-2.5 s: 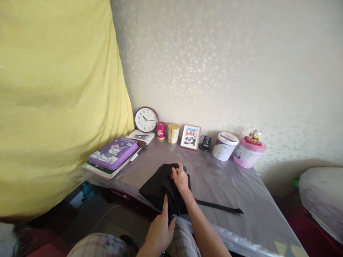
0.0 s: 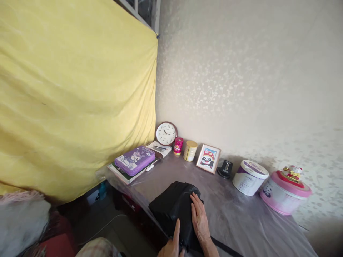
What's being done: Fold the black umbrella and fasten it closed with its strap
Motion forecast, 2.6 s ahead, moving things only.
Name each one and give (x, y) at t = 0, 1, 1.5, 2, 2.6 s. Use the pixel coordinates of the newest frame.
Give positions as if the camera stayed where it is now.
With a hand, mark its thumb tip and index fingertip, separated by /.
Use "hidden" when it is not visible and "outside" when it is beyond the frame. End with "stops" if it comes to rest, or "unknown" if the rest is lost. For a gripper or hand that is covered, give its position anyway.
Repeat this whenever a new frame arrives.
right hand: (193, 205)/(191, 196) (193, 205)/(192, 197) (185, 220)/(181, 209) (193, 212)/(198, 203) (193, 199)/(199, 193)

